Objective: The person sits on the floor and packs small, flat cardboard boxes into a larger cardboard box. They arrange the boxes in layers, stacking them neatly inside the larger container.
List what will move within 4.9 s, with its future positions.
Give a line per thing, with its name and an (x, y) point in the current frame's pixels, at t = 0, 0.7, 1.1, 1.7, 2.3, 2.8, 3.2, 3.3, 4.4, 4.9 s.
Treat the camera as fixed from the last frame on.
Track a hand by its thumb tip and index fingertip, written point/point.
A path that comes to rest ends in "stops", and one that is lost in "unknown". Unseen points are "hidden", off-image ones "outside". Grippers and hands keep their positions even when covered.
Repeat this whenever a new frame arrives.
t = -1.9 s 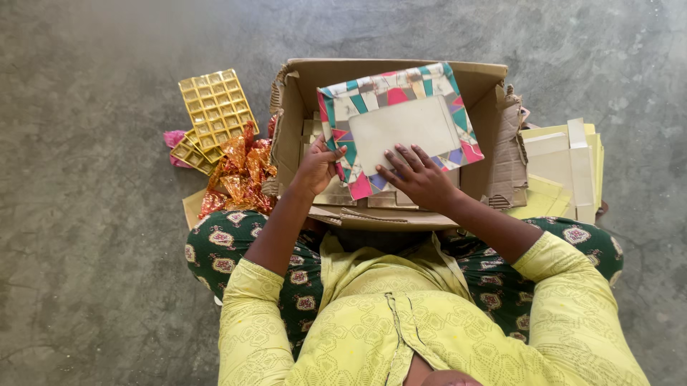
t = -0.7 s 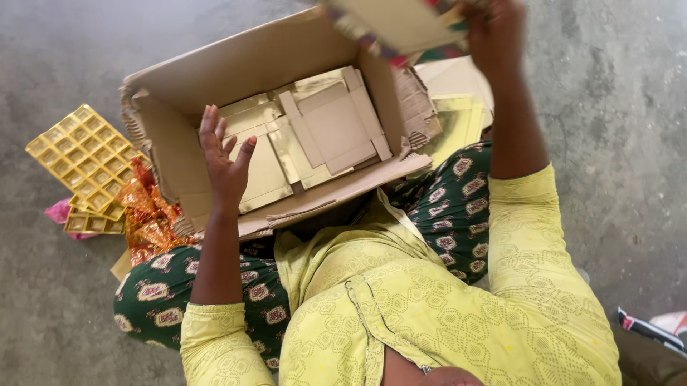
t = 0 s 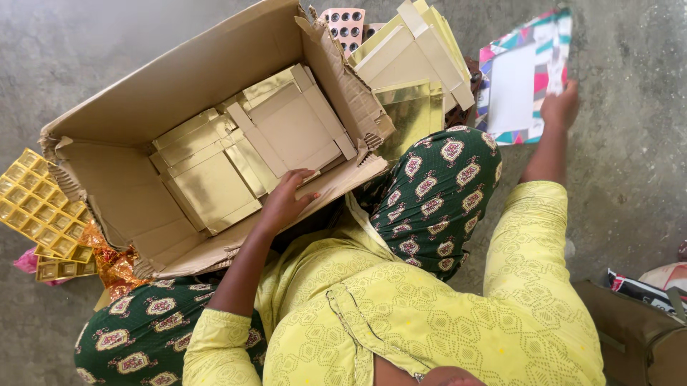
multicoloured box lid with window: (521, 80) (509, 90) stops
beige flattened boxes with long flaps: (410, 62) (410, 62) (393, 59) (390, 64) (395, 65) outside outside (448, 2) (237, 80) (236, 87)
gold flattened box: (410, 116) (410, 116) (410, 116) (410, 116) (412, 118) (434, 69) (348, 67) (308, 86) (86, 155) (134, 161)
left hand: (319, 195)/(314, 171) (366, 169)/(366, 141) (380, 175)/(376, 134) (379, 176)/(371, 135) (380, 173)/(371, 133) (364, 165)/(355, 134) (316, 156)/(298, 125) (301, 152)/(281, 122) (108, 187)/(90, 178) (131, 176)/(105, 174)
right hand: (553, 86)/(580, 70) (427, 75)/(434, 37) (408, 96)/(419, 33) (409, 100)/(406, 36) (416, 89)/(416, 50) (468, 20)/outside outside (435, 1)/outside (300, 65)/(298, 54) (305, 60)/(301, 50)

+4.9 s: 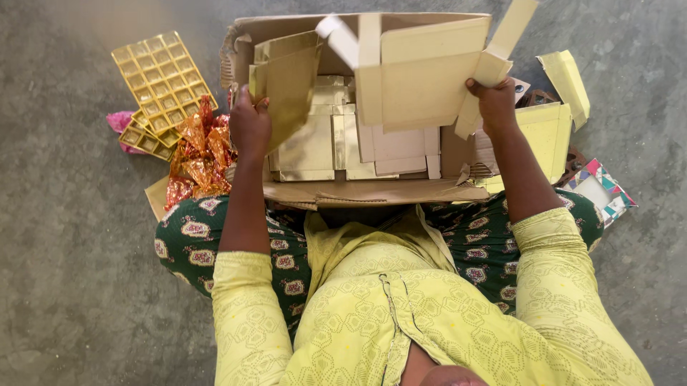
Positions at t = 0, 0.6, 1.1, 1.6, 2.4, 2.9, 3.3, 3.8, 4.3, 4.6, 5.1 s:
beige flattened boxes with long flaps: (424, 75) (440, 57) (435, 54) (418, 87) (399, 118) (386, 126) (390, 127) (400, 121) (386, 124) (388, 122) (402, 111)
gold flattened box: (286, 88) (301, 115) (308, 111) (305, 114) (310, 109) stops
left hand: (266, 98)/(247, 85) (306, 115)/(305, 79) (316, 157)/(333, 114) (331, 147)/(331, 119) (337, 158)/(331, 130) (336, 162)/(334, 130) (338, 163)/(334, 130) (337, 162)/(334, 132) (337, 163)/(334, 131) (337, 161)/(334, 130) (363, 149)/(341, 111)
right hand: (466, 82)/(468, 73) (478, 68)/(482, 59) (470, 63)/(473, 54) (455, 81)/(455, 75) (425, 112)/(439, 110) (408, 128)/(408, 100) (423, 125)/(439, 110) (434, 113)/(444, 102) (416, 119)/(428, 103) (429, 107)/(434, 103) (445, 71)/(418, 82)

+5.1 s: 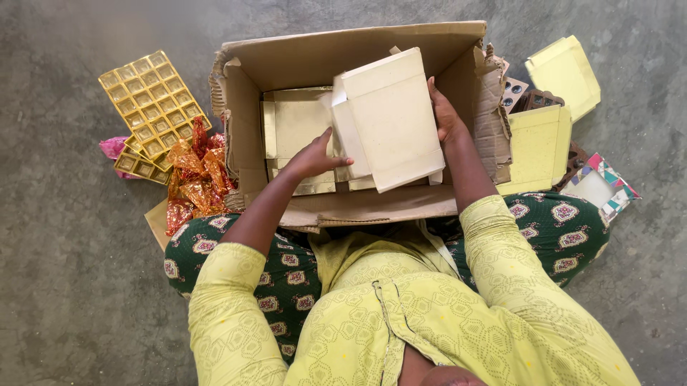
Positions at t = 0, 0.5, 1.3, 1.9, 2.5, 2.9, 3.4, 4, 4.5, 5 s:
beige flattened boxes with long flaps: (392, 120) (387, 137) (382, 136) (390, 126) (387, 124) (386, 124) (392, 122) (389, 118) (390, 117) (400, 132)
left hand: (354, 164)/(329, 125) (343, 141)/(339, 135) (329, 139)/(317, 117) (344, 158)/(330, 125) (344, 160)/(335, 134) (343, 160)/(336, 134) (341, 159)/(336, 133) (341, 161)/(336, 136) (340, 165)/(338, 139) (348, 173)/(347, 146)
right hand: (432, 79)/(406, 89) (422, 95)/(405, 104) (415, 112)/(433, 116) (426, 116)/(437, 98) (397, 132)/(422, 110) (374, 131)/(390, 104) (359, 157)/(355, 126) (354, 147)/(353, 100) (356, 146)/(352, 103) (375, 138)/(377, 110)

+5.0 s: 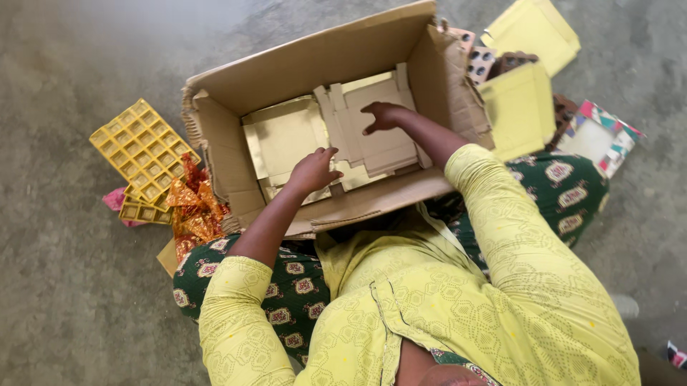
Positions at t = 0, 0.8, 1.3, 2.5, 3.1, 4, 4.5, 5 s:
gold flattened box stack: (517, 109) (517, 109) (494, 117) (510, 61) (344, 123) (469, 60) (542, 22) (489, 37)
pink and blue patterned card: hidden hidden hidden (401, 32) (273, 110) (395, 111) (503, 89) (494, 93)
left hand: (341, 177)/(335, 151) (368, 183)/(359, 157) (372, 181)/(359, 156) (370, 159)/(357, 133) (290, 138)/(306, 128) (356, 130)/(359, 116) (482, 75)/(473, 88) (348, 68)/(352, 40)
right hand: (365, 137)/(361, 109) (497, 92)/(503, 52) (489, 94)/(483, 83) (569, 17)/(580, 15) (400, 89)/(394, 75) unknown

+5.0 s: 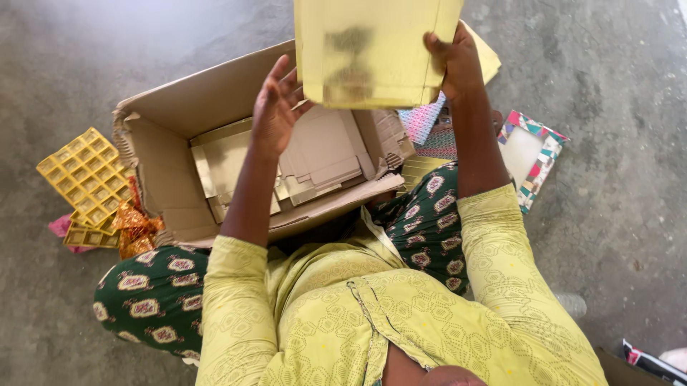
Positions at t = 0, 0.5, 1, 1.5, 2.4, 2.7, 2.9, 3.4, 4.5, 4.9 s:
gold flattened box stack: (374, 48) (318, 162) (315, 175) (305, 180) (285, 132) (286, 167) (296, 171) (293, 164) (289, 170) (282, 162)
pink and blue patterned card: hidden (309, 124) (296, 127) (287, 138) (428, 110) (428, 110) (428, 110) (428, 110) (428, 110) (434, 121)
left hand: (278, 85)/(285, 62) (241, 146)/(246, 142) (245, 159)/(249, 156) (261, 160)/(262, 155) (245, 158)/(243, 153) (260, 180)/(256, 178) (274, 191)/(265, 191) (305, 203)/(297, 162) (310, 192)/(301, 180) (367, 175)/(359, 154)
right hand: (428, 36)/(431, 20) (356, 97)/(353, 94) (362, 95)/(356, 63) (322, 146)/(303, 136) (458, 72)/(480, 51) (399, 57)/(407, 41) (342, 102)/(342, 90) (328, 185)/(308, 156) (330, 147)/(328, 132) (428, 101)/(435, 94)

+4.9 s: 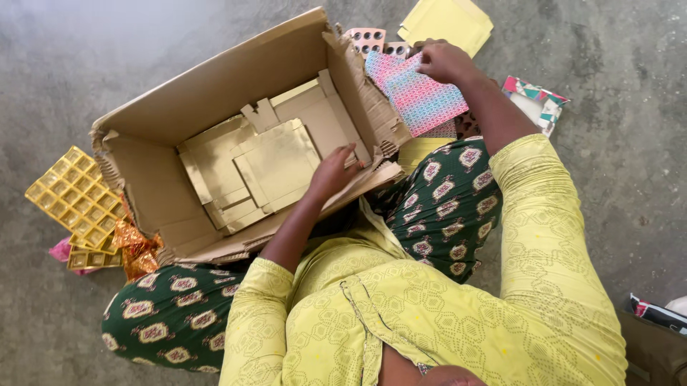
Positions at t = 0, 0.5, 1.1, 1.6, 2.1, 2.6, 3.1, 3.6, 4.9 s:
pink and blue patterned card: (427, 96) (414, 95) (394, 85) stops
yellow-gold flattened box: (447, 24) (447, 24) (447, 24) (447, 24) (447, 24) (441, 18) (442, 12) outside (208, 168)
left hand: (364, 164)/(353, 143) (364, 167)/(359, 147) (361, 167)/(358, 154) (365, 164)/(363, 150) (388, 147)/(387, 122) (378, 151)/(381, 124) (378, 149)/(381, 123) (379, 150)/(382, 123) (200, 200)/(172, 196)
right hand: (418, 74)/(425, 65) (441, 91)/(445, 76) (419, 81)/(418, 68) (458, 107)/(463, 107) (452, 39)/(469, 27) (435, 60)/(472, 52) (451, 50)/(477, 38) outside (272, 146)/(273, 127)

